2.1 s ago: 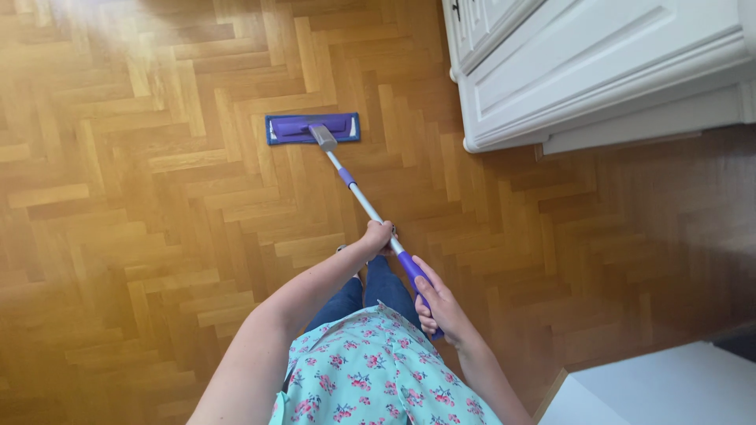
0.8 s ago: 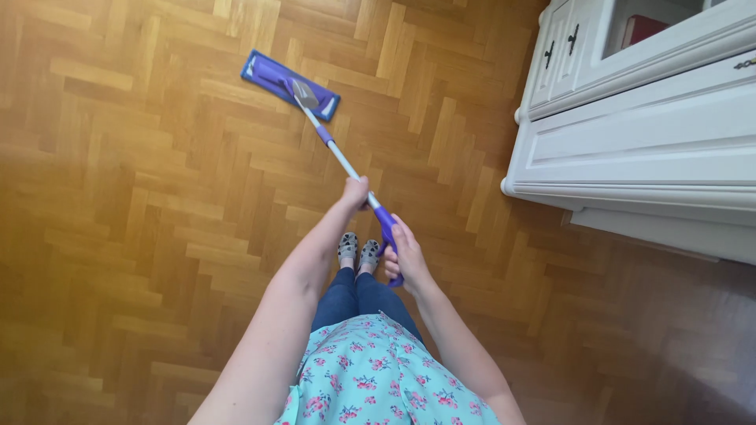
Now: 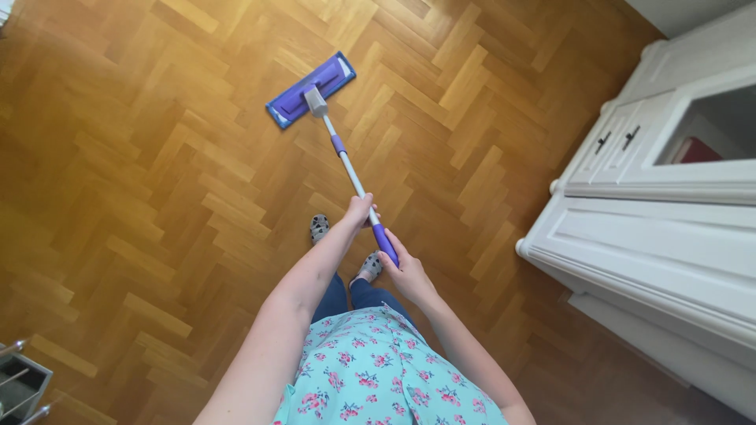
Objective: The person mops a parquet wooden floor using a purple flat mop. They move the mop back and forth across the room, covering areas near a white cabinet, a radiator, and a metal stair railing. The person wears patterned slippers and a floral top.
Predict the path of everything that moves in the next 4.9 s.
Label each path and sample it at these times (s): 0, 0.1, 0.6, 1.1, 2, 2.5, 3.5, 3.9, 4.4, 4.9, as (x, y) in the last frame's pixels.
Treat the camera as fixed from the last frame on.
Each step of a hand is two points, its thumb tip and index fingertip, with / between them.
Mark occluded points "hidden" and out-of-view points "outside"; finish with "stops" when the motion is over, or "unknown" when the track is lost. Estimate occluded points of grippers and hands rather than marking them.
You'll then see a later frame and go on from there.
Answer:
purple flat mop: (338, 144) (330, 144) (285, 95) (303, 64) outside outside outside (89, 25) (39, 22) (20, 48)
left hand: (371, 193)/(368, 199) (370, 193)/(366, 198) (335, 158)/(329, 164) (352, 138)/(339, 139) (297, 24)/(283, 34) (284, 32)/(272, 45) (172, 50)/(177, 65) (198, 83)/(208, 100) (157, 65)/(170, 78) (141, 69)/(159, 86)
right hand: (378, 256)/(383, 230) (370, 254)/(378, 228) (312, 197)/(318, 196) (318, 157)/(319, 166) (289, 5)/(289, 21) outside/(275, 10) (75, 19)/(101, 18) (108, 56)/(130, 54) (67, 34)/(95, 40) (43, 48)/(68, 44)

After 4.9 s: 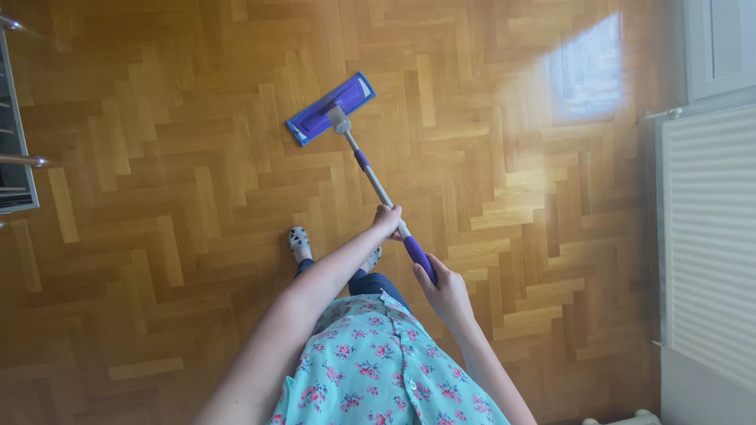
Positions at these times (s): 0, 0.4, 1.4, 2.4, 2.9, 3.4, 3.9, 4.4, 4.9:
purple flat mop: (361, 158) (302, 147) (137, 116) (27, 57) outside outside outside outside outside
left hand: (400, 207)/(392, 213) (343, 189)/(339, 194) (223, 166)/(219, 160) (143, 106)/(135, 95) (37, 112)/(33, 104) outside outside (33, 170)/(24, 164) (68, 201)/(58, 195)
right hand: (413, 268)/(419, 257) (347, 251)/(357, 242) (175, 201)/(199, 193) (107, 96)/(127, 110) outside/(4, 131) outside outside outside/(20, 186) (8, 223)/(44, 224)

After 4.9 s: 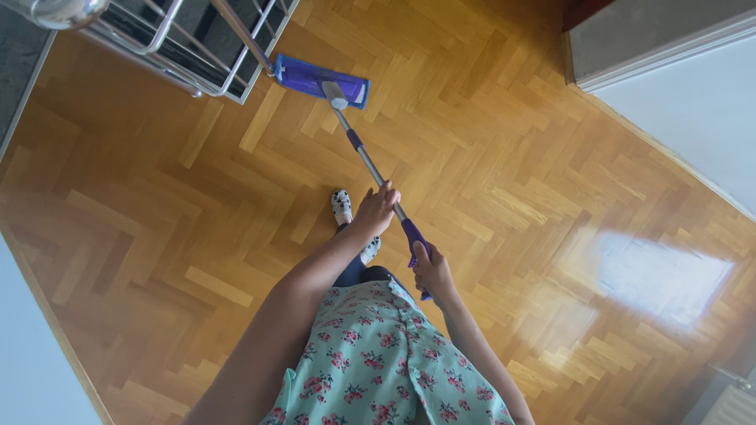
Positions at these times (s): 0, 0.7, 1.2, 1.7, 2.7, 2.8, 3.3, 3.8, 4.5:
purple flat mop: (354, 139) (305, 168) (250, 181) (207, 239) (156, 245) (140, 251) (87, 239) (81, 278) (133, 318)
left hand: (394, 206)/(395, 200) (341, 232)/(343, 227) (282, 242)/(283, 239) (252, 294)/(252, 291) (211, 299)/(208, 296) (198, 305)/(196, 303) (140, 295)/(140, 295) (145, 339)/(140, 333) (184, 380)/(181, 376)
right hand: (417, 244)/(415, 245) (345, 281)/(342, 286) (256, 299)/(266, 294) (231, 359)/(245, 349) (170, 372)/(189, 363) (154, 381)/(172, 371) (114, 360)/(131, 353) (89, 415)/(114, 403) outside

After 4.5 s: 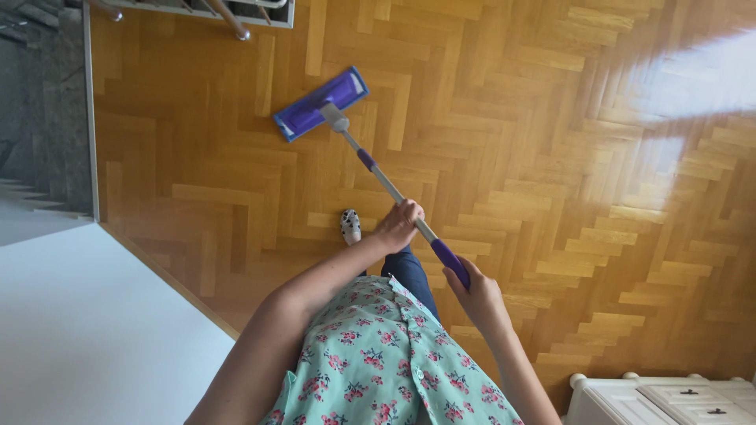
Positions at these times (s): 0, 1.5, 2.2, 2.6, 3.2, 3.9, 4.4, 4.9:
purple flat mop: (366, 159) outside outside outside outside outside outside outside
left hand: (420, 223)/(418, 218) (423, 46)/(418, 57) outside outside outside outside outside outside
right hand: (442, 271)/(452, 259) (464, 43)/(456, 51) outside outside outside outside outside outside

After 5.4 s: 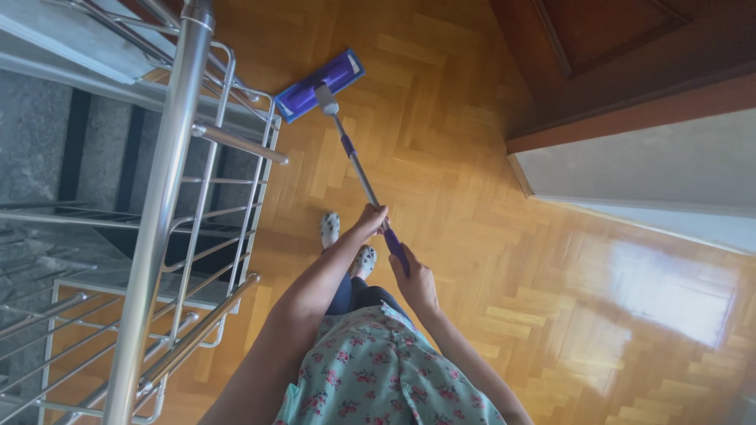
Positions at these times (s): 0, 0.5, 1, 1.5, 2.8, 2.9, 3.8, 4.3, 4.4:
purple flat mop: (348, 145) (302, 73) (273, 35) outside outside outside outside outside outside
left hand: (389, 206)/(384, 213) (352, 137)/(354, 150) (329, 100)/(330, 115) (318, 57)/(319, 75) (376, 14)/(375, 29) (388, 26)/(385, 41) (446, 25)/(437, 42) (484, 4)/(473, 22) (487, 8)/(477, 25)
right hand: (389, 257)/(398, 247) (347, 162)/(357, 154) (325, 114)/(339, 110) (309, 66)/(325, 65) (386, 10)/(396, 16) (402, 20)/(410, 24) (465, 16)/(475, 20) (518, 2)/(526, 6) (524, 2)/(532, 5)

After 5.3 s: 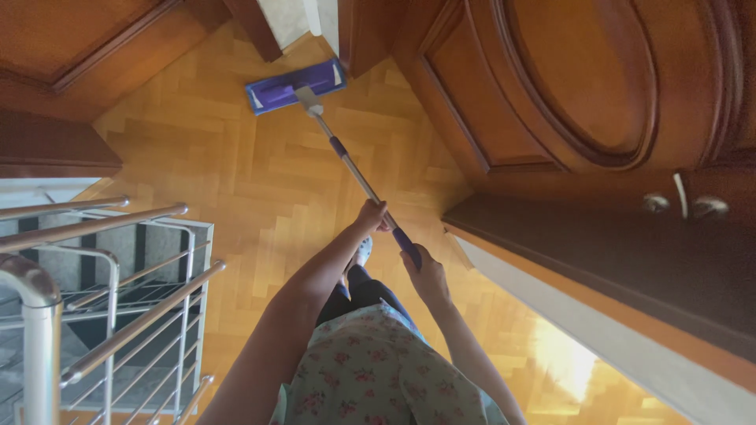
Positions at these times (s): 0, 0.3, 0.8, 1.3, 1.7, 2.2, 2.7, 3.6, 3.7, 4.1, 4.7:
purple flat mop: (338, 146) (360, 183) (379, 173) (409, 174) (436, 205) (461, 266) (460, 300) (408, 317) (395, 308) (348, 265) (248, 235)
left hand: (387, 200)/(385, 212) (408, 246)/(407, 261) (421, 228)/(418, 239) (445, 223)/(445, 236) (463, 255)/(457, 263) (478, 325)/(468, 327) (459, 358)/(447, 349) (437, 386)/(433, 394) (433, 374)/(428, 382) (408, 304)/(406, 313) (326, 234)/(326, 241)
right hand: (399, 254)/(409, 247) (421, 309)/(428, 300) (427, 292)/(441, 283) (463, 283)/(475, 277) (484, 322)/(492, 314) (495, 402)/(500, 396) outside outside outside (432, 376)/(435, 392) (344, 282)/(359, 290)

